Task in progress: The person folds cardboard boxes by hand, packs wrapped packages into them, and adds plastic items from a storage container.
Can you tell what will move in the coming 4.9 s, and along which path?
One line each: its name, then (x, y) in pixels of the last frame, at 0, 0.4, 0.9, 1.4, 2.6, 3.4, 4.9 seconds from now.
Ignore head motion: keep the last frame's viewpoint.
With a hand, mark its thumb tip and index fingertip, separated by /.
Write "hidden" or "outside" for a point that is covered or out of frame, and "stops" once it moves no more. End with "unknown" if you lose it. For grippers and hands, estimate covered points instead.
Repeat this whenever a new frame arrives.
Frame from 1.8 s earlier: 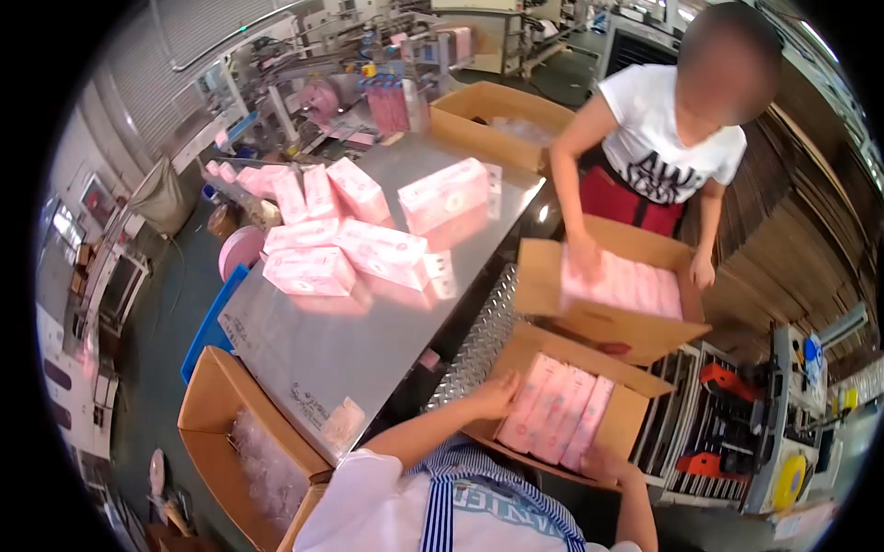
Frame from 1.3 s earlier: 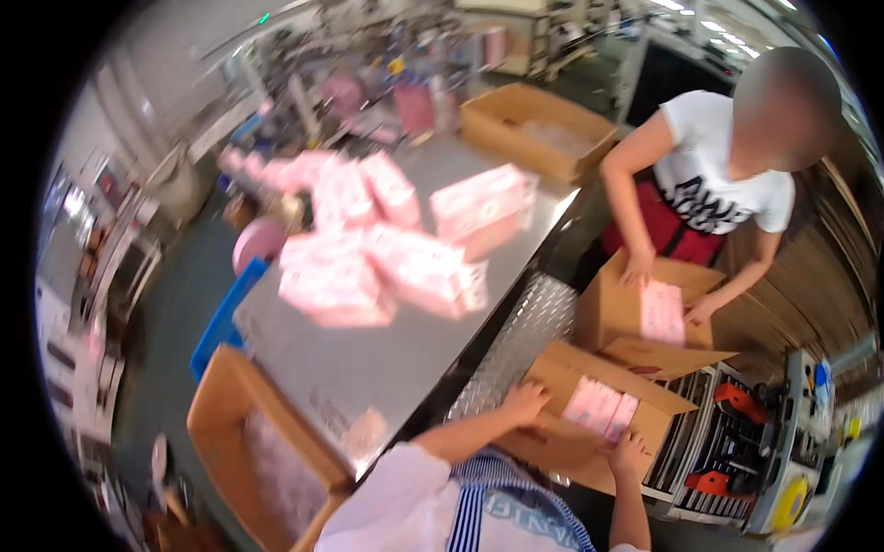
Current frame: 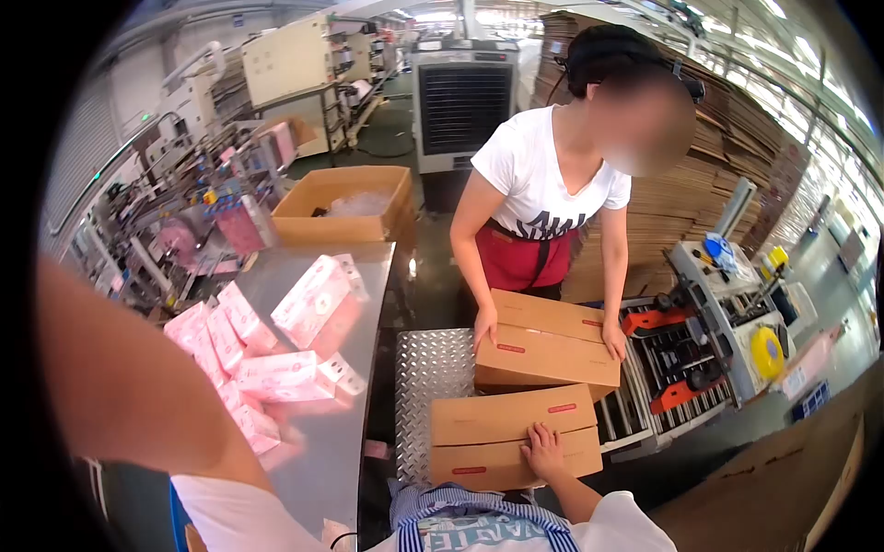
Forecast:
brown cardboard box: hidden (519, 436) (532, 436) hidden (534, 406) (690, 319) (707, 341)

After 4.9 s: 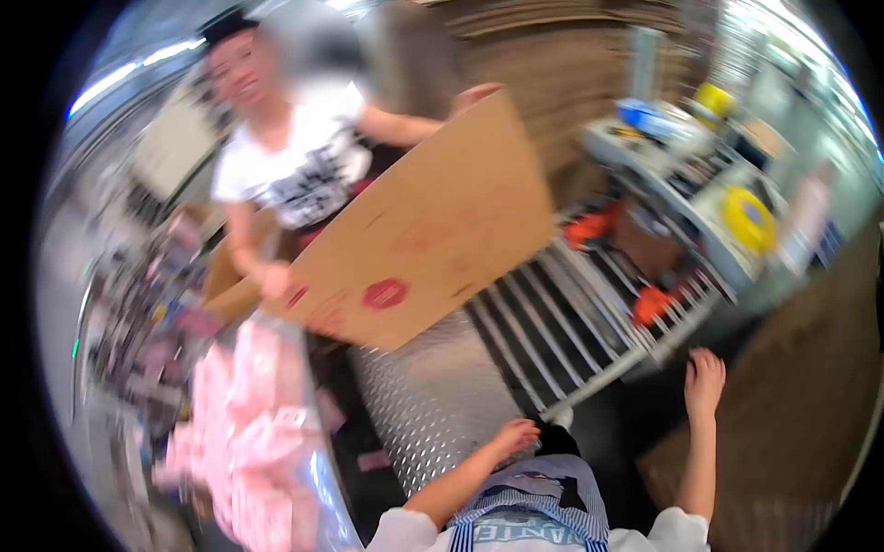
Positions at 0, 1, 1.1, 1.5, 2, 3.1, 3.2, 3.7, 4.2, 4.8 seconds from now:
brown cardboard box: hidden hidden hidden outside (376, 489) (375, 431) (377, 425) (410, 426) (427, 458) (421, 468)
left hand: (531, 423)/(533, 424) (532, 501)/(533, 496) (533, 501)/(533, 495) (526, 501)/(495, 489) (373, 489)/(360, 484) (348, 445)/(329, 417) (353, 458)/(337, 431) (381, 479)/(367, 484) (441, 482)/(445, 474) (425, 470)/(408, 452)

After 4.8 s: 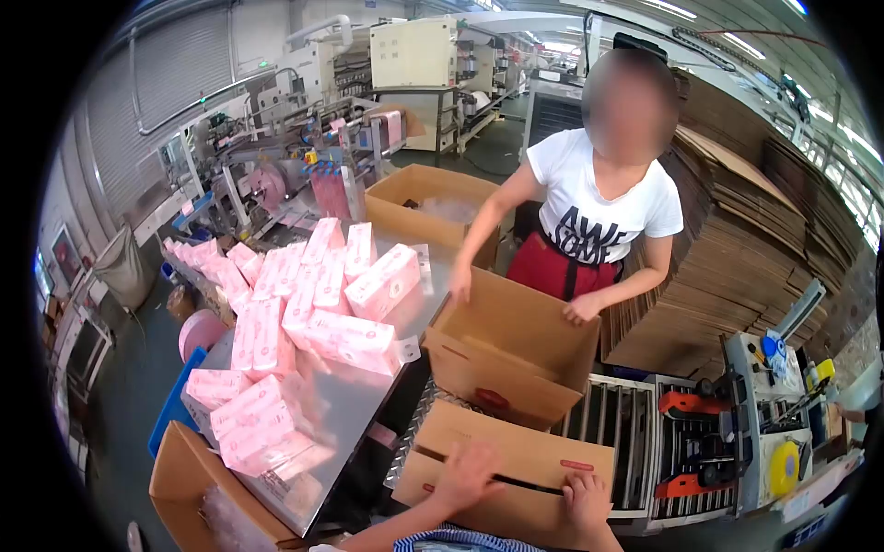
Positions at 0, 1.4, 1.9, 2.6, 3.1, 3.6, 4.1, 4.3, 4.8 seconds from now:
brown cardboard box: (504, 476) (498, 485) (471, 475) (451, 466) stops
pair of pink wrapped packages: (258, 421) (258, 421) (258, 421) (250, 433) (285, 415) (409, 449) stops
three pink wrapped packages: hidden hidden hidden (273, 358) (273, 358) (273, 358) (268, 365) (270, 366) (284, 372)
left hand: (493, 479)/(493, 457) (401, 451)/(391, 446) (396, 464)/(388, 450) (260, 422)/(252, 414) (270, 397)/(281, 407) (391, 466)/(390, 454) (261, 414)/(255, 376) (267, 435)/(247, 404) (269, 319)/(252, 306)
right hand: (576, 480)/(583, 472) (610, 498)/(612, 490) (573, 502)/(576, 493) (278, 462)/(288, 461) (334, 413)/(344, 423) (415, 475)/(427, 460) (362, 408)/(359, 397) (294, 385)/(291, 373) (276, 412)/(273, 384)

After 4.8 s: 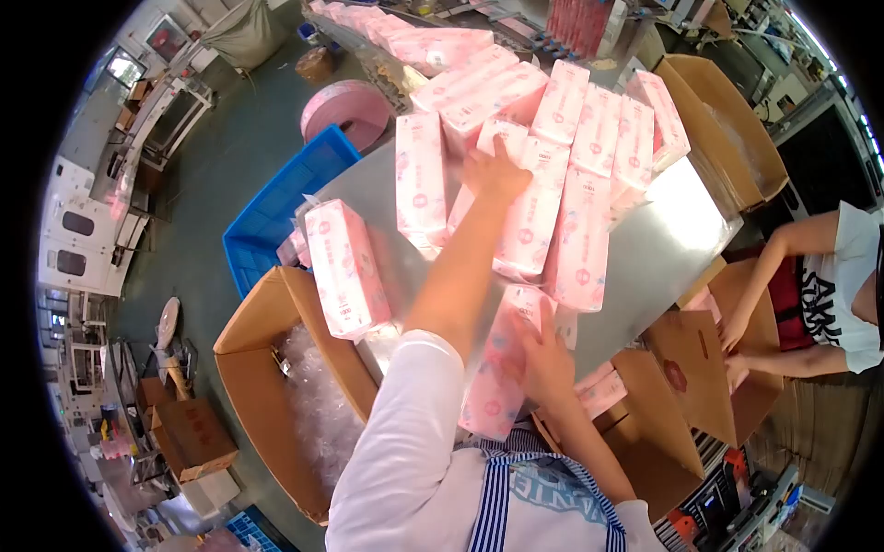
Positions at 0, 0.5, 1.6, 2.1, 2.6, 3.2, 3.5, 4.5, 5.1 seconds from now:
three pink wrapped packages: (511, 262) (490, 324) (650, 463) (645, 468) (626, 450) stops
small clear plastic item: hidden hidden hidden hidden hidden hidden (354, 424) (627, 447) (584, 448)
left hand: (521, 174)/(493, 136) (473, 283)/(467, 228) (571, 461)/(585, 430) (621, 454)/(626, 439) (357, 400)/(346, 393) (398, 418)/(391, 418) (361, 423)/(360, 423) (633, 429)/(630, 425) (390, 426)/(377, 420)
right hand: (507, 360)/(522, 317) (529, 380)/(551, 342) (629, 510)/(664, 488) (636, 449)/(656, 439) (613, 432)/(617, 419) (591, 453)/(592, 447) (592, 433)/(592, 426) (630, 454)/(634, 443) (592, 454)/(591, 446)

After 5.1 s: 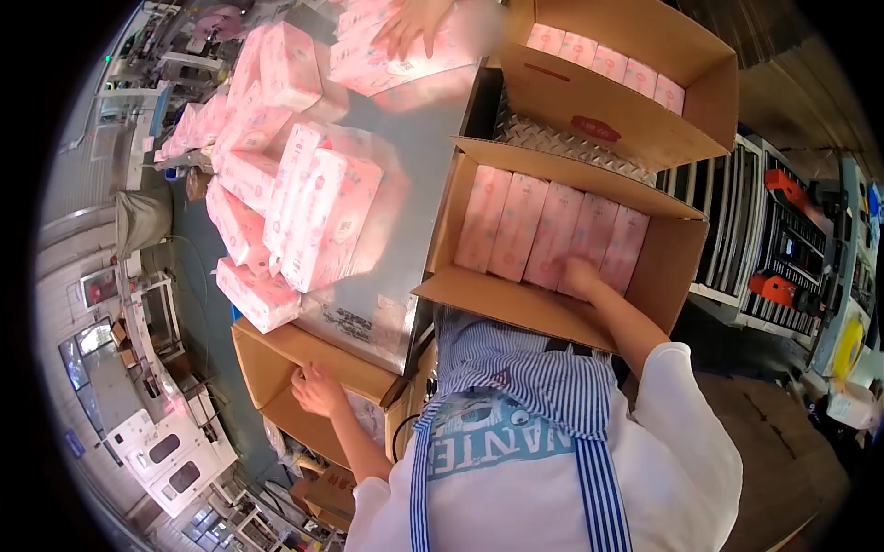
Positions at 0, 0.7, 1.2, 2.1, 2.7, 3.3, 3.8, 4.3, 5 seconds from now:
three pink wrapped packages: (320, 204) (320, 204) (320, 204) (331, 234) (365, 203) (517, 233) (494, 243) stops
pair of pink wrapped packages: hidden hidden hidden (258, 135) (258, 135) (258, 135) (273, 149) (306, 155) (461, 195)
left hand: (316, 365)/(309, 367) (486, 231)/(486, 240) (481, 235)/(485, 236) (273, 246)/(285, 237) (275, 239)/(312, 217) (479, 240)/(461, 216) (280, 142)/(273, 140) (261, 163)/(254, 158) (398, 260)/(392, 184)
right hand: (568, 270)/(564, 262) (536, 230)/(545, 227) (524, 251)/(528, 251) (346, 207)/(357, 179) (422, 265)/(431, 227) (564, 236)/(551, 237) (571, 248)/(591, 235) (425, 220)/(428, 201) (494, 236)/(532, 190)

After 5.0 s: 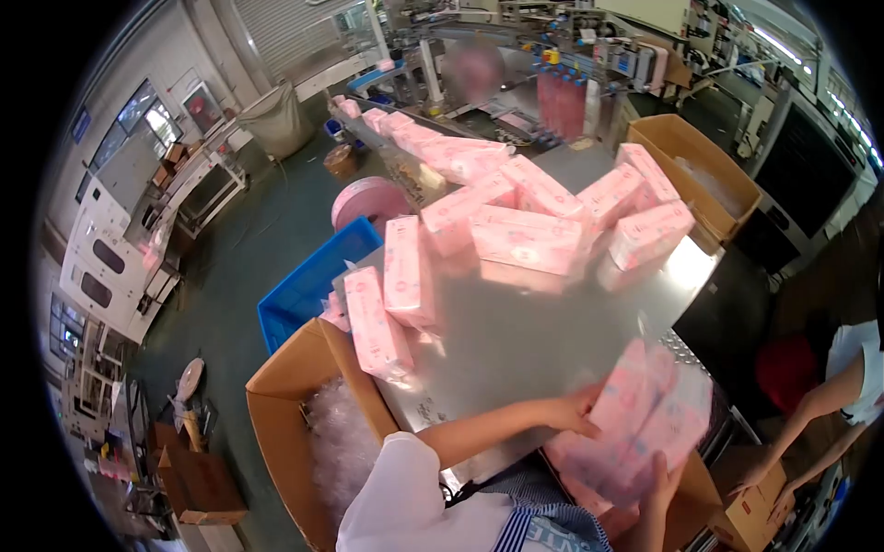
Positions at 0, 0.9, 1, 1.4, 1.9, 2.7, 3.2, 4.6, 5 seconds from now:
brown cardboard box: (649, 504) (639, 469) (648, 475) (654, 476) (645, 477) (681, 487) (670, 498) (757, 513) (765, 520)
pair of pink wrapped packages: (649, 421) (662, 499) (675, 502) (668, 502) (668, 502) (668, 502) hidden hidden hidden
left hand: (596, 437)/(617, 385) (630, 525)/(651, 511) (640, 499)/(662, 480) (600, 443)/(593, 422) (611, 431)/(584, 403) (654, 475)/(660, 445) (637, 473)/(632, 449) (743, 490)/(731, 483) (760, 501)/(749, 492)
right hand: (659, 456)/(680, 439) (683, 537)/(696, 529) (698, 533)/(710, 523) (673, 518)/(688, 505) (656, 536)/(679, 514) (681, 511)/(697, 500) (681, 511)/(696, 501) (784, 516)/(789, 510) (759, 527)/(769, 521)

